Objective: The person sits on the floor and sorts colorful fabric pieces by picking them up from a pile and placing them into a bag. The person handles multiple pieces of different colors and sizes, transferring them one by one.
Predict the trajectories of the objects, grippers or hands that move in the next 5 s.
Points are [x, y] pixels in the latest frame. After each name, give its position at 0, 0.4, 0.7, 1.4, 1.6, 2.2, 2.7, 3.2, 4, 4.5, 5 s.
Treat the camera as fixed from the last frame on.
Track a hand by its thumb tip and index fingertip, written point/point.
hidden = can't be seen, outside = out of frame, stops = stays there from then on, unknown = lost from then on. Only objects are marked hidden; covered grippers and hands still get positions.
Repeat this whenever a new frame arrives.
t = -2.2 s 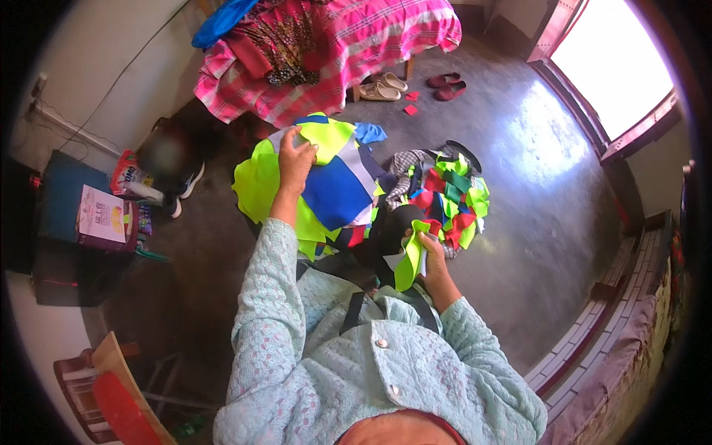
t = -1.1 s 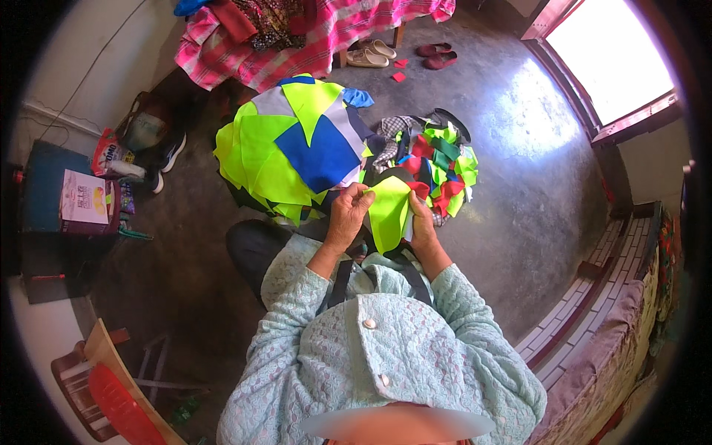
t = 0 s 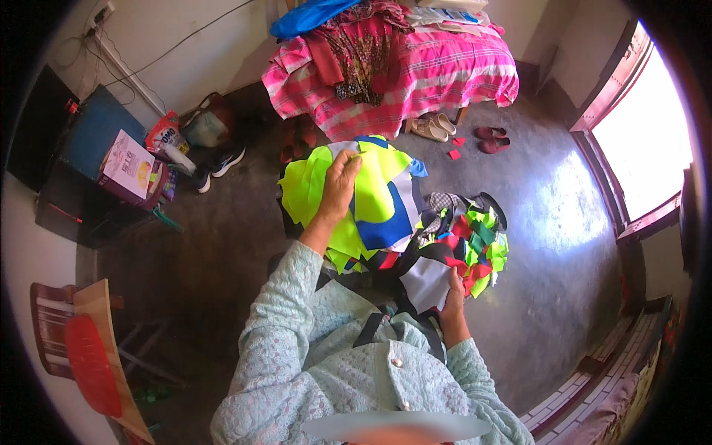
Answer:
neon yellow fabric piece: [372, 191] [350, 150] [354, 162] [349, 155] stops
light grey fabric piece: [426, 284] [427, 284] [427, 286] [426, 286] [428, 287] [405, 261] [366, 165] [354, 190] [358, 184] stops
red fabric piece: hidden hidden hidden hidden hidden [440, 286] [440, 282] [439, 283] [442, 278] [437, 267] [429, 268]
left hand: [359, 159]/[364, 161] [333, 130]/[320, 122] [359, 173]/[352, 157] [411, 264]/[405, 251] [421, 279]/[413, 268] [399, 250]/[393, 252] [357, 151]/[357, 148] [329, 203]/[319, 199] [426, 283]/[421, 275] [428, 287]/[427, 264] [422, 273]/[424, 267]
right hand: [455, 266]/[441, 265] [457, 269]/[441, 267] [457, 270]/[441, 269] [456, 268]/[440, 267] [458, 268]/[439, 267] [457, 268]/[443, 264] [455, 266]/[441, 262] [454, 267]/[440, 263] [465, 267]/[442, 252] [444, 272]/[424, 255] [424, 273]/[411, 264]

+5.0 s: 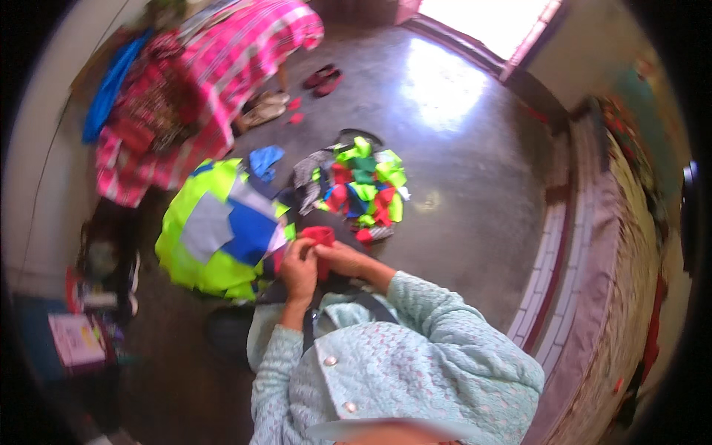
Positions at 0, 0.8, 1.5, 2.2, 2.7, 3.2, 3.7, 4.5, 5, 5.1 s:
red fabric piece: [317, 240] [260, 251] [221, 254] [216, 252] [209, 257] [203, 254] stops
left hand: [314, 248]/[312, 243] [245, 246]/[245, 242] [201, 253]/[196, 253] [190, 243]/[179, 242] [188, 244]/[178, 239] [230, 204]/[212, 191] [234, 209]/[217, 196] [233, 214]/[216, 200] stops
right hand: [317, 246]/[304, 246] [330, 230]/[309, 228] [329, 234]/[311, 231] [330, 236]/[311, 231] [327, 237]/[308, 234] [339, 231]/[315, 227] [369, 210]/[369, 206] [366, 196]/[371, 191] [365, 188]/[370, 184] [362, 192]/[366, 187]

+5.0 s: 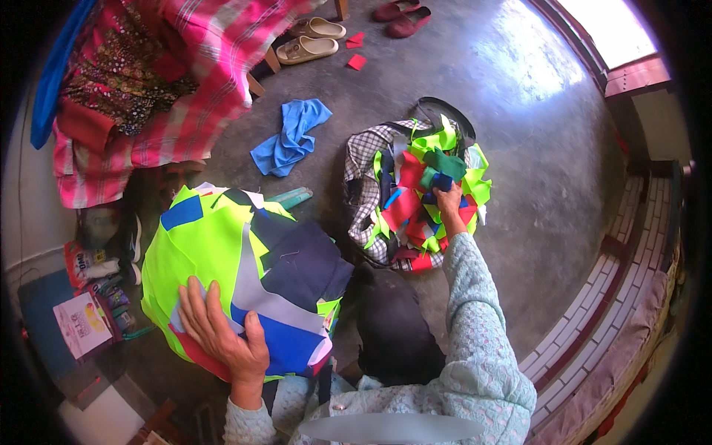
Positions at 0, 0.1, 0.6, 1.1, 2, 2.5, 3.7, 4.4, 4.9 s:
dark green fabric strip: [444, 166] [442, 168] [462, 203] [451, 314] [362, 387] [338, 434] hidden [154, 311] [155, 353]
royal blue fabric piece: [436, 187] [431, 189] [462, 230] [445, 322] [383, 364] [370, 360] [367, 359] [374, 349] [396, 350]
black triangular fabric piece: [443, 181] [435, 183] [486, 218] [482, 294] hidden hidden hidden hidden hidden
left hand: [248, 311]/[212, 283] [248, 310]/[213, 281] [252, 299]/[217, 275] [254, 292]/[205, 269] [335, 368]/[339, 355] [297, 390]/[304, 371] unknown
right hand: [435, 186]/[442, 181] [430, 190]/[436, 183] [476, 218]/[480, 207] [466, 303]/[467, 278] [376, 368]/[374, 358] [367, 364]/[360, 356] [364, 363]/[358, 357] [371, 351]/[363, 345] [392, 358]/[382, 339]

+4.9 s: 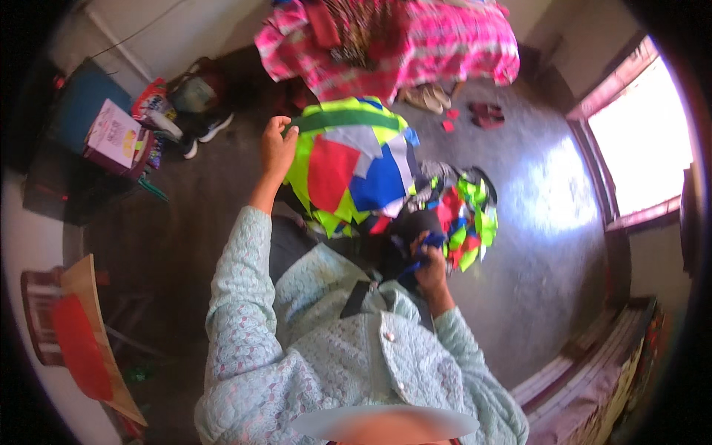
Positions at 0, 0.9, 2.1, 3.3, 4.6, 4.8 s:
royal blue fabric piece: [428, 247] [415, 248] [405, 216] [312, 150] stops
black triangular fabric piece: hidden [421, 223] [407, 263] [426, 263] [367, 146] [360, 150]
left hand: [298, 129]/[291, 123] [406, 241]/[400, 222] [396, 184]/[396, 188] [356, 174]/[344, 159] [357, 143]/[351, 134] [354, 156]/[341, 139]
right hand: [425, 250]/[421, 238] [437, 233]/[418, 225] [409, 248]/[403, 242] [426, 239]/[416, 238] [447, 230]/[422, 219] [445, 232]/[422, 220]

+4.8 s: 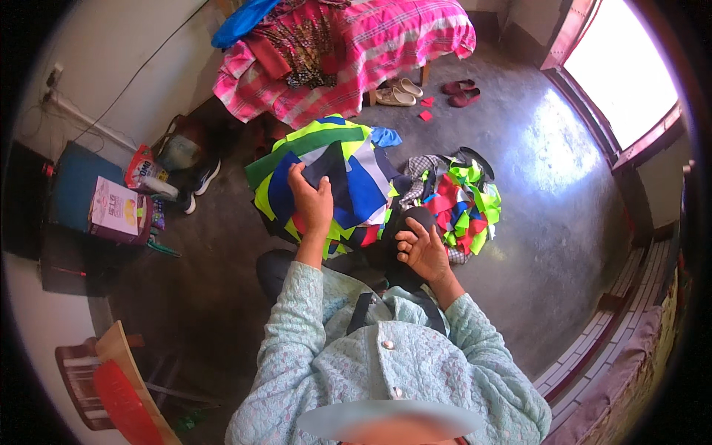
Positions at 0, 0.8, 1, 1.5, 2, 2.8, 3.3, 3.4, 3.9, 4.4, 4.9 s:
orange fabric piece: hidden hidden hidden hidden hidden hidden [476, 195] [482, 183] [490, 172] [418, 237] [416, 238]
bunch of grey and neon yellow fabric pieces: hidden hidden hidden hidden hidden [465, 207] [486, 185] [493, 176] [493, 156] [424, 214] [428, 218]
left hand: [324, 177]/[307, 166] [350, 169]/[333, 148] [350, 170]/[333, 148] [348, 173]/[332, 150] [346, 176]/[330, 153] [350, 177]/[330, 156] [353, 174]/[336, 151] [354, 174]/[337, 151] [355, 170]/[337, 147] [357, 166]/[335, 144] [416, 233]/[409, 220]
right hand: [434, 225]/[408, 219] [463, 227]/[441, 215] [465, 230]/[453, 225] [459, 244]/[459, 243] [468, 208]/[482, 204] [458, 214]/[464, 214] [486, 196]/[490, 191] [495, 186]/[499, 182] [516, 170]/[511, 164] [439, 225]/[433, 220] [430, 227]/[424, 227]

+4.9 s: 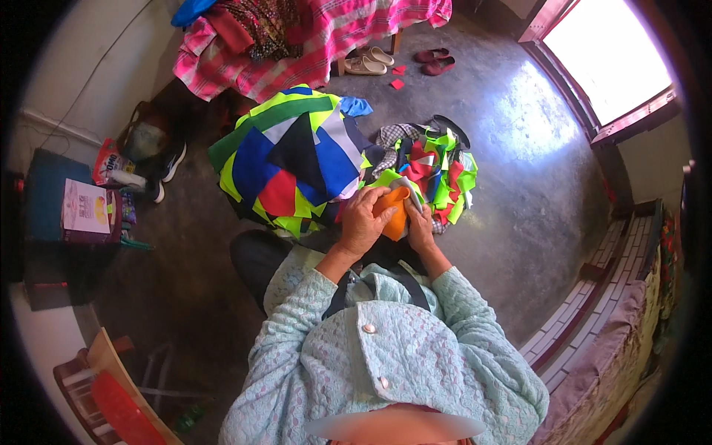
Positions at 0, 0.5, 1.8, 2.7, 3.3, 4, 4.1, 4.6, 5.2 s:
orange fabric piece: [393, 211] [376, 215] [273, 141] [266, 143] [263, 133] [283, 132] stops
bunch of grey and neon yellow fabric pieces: [405, 189] [403, 198] [395, 203] stops
left hand: [393, 206]/[386, 192] [366, 204]/[361, 202] [271, 145]/[257, 131] [272, 153]/[248, 140] [288, 129]/[288, 127] [295, 142]/[282, 125] [286, 140]/[277, 128] [296, 164]/[283, 161] [302, 157]/[305, 165]

